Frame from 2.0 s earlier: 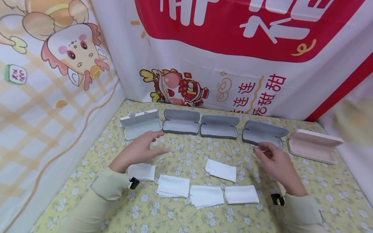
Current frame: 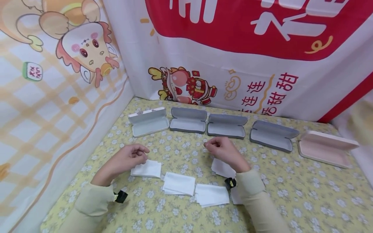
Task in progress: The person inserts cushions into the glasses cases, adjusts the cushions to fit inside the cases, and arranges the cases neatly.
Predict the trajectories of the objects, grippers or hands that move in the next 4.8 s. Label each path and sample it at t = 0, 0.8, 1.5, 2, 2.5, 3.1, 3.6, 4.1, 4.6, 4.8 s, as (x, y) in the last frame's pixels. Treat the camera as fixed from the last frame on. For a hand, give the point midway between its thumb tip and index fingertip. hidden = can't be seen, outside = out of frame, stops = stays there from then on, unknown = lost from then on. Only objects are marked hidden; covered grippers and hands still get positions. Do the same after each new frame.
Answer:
folded white cloth: (146, 169) (146, 169) (146, 169) (146, 169) (147, 167) (146, 167) (146, 164) (148, 160) (149, 155) (149, 155)
left hand: (146, 154) (137, 158) (133, 161) (136, 164) (139, 161) (143, 162) (138, 162) (140, 157) (141, 153) (141, 153)
right hand: (202, 144) (184, 150) (172, 158) (166, 164) (156, 167) (150, 164) (152, 159) (156, 153) (156, 149) (156, 148)

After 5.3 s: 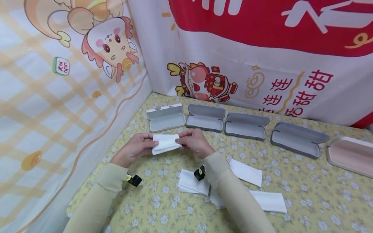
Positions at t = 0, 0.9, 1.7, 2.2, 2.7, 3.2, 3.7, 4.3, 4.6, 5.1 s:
folded white cloth: (166, 144) (166, 129) (165, 123) stops
left hand: (156, 141) (157, 127) (154, 122) (154, 121) (155, 121) (153, 121) (148, 120) (144, 111) (146, 112) (147, 112)
right hand: (174, 139) (173, 123) (172, 119) (172, 118) (172, 119) (172, 119) (176, 119) (176, 105) (176, 108) (177, 105)

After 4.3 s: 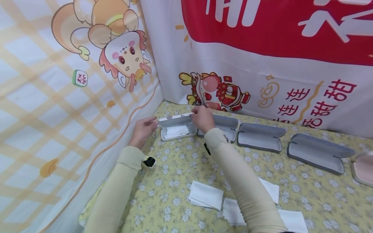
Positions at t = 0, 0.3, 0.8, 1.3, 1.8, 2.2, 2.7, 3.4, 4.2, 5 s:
left hand: (155, 120) (158, 120) (158, 120) (159, 121) (158, 122) (159, 122) (159, 123) (160, 127) stops
right hand: (188, 113) (187, 116) (188, 113) (188, 113) (190, 117) (188, 116) (192, 120) (192, 125) (191, 131) (192, 132)

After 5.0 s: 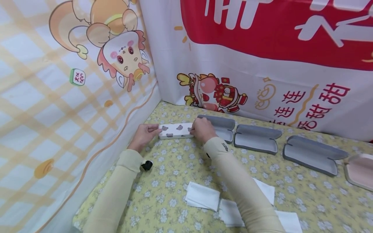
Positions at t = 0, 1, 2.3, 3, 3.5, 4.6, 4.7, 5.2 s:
folded white cloth: (202, 197) (202, 197) (202, 197) (202, 197) (203, 197) (203, 197) (203, 196) (205, 185)
left hand: (158, 127) (179, 135) (194, 163) (195, 184) (192, 188) (192, 194) (192, 193) (195, 185)
right hand: (189, 133) (203, 135) (212, 163) (214, 185) (213, 193) (211, 192) (211, 189) (213, 183)

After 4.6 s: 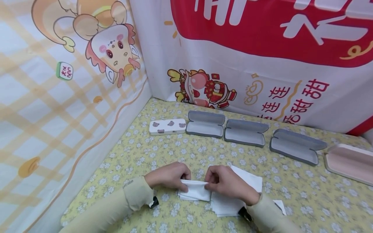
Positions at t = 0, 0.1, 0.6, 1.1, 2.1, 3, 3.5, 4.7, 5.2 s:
folded white cloth: (195, 190) (195, 189) (196, 179) (199, 168) (203, 152) (204, 140) (204, 135) (203, 126) (204, 127)
left hand: (184, 188) (184, 186) (187, 178) (190, 165) (193, 149) (192, 137) (192, 133) (192, 124) (192, 123)
right hand: (202, 184) (202, 182) (204, 176) (208, 167) (212, 151) (212, 139) (211, 135) (210, 126) (210, 126)

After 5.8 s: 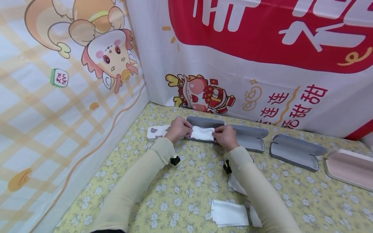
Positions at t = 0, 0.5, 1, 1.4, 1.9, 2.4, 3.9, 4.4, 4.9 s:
grey glasses case: (205, 125) (205, 125) (205, 125) (205, 125) (206, 129) (205, 129) (205, 134) stops
left hand: (190, 129) (190, 130) (188, 125) (186, 117) (188, 116) (189, 116) (188, 127) (188, 129) (191, 130)
right hand: (210, 133) (212, 134) (215, 131) (218, 120) (216, 118) (216, 120) (216, 128) (216, 133) (218, 134)

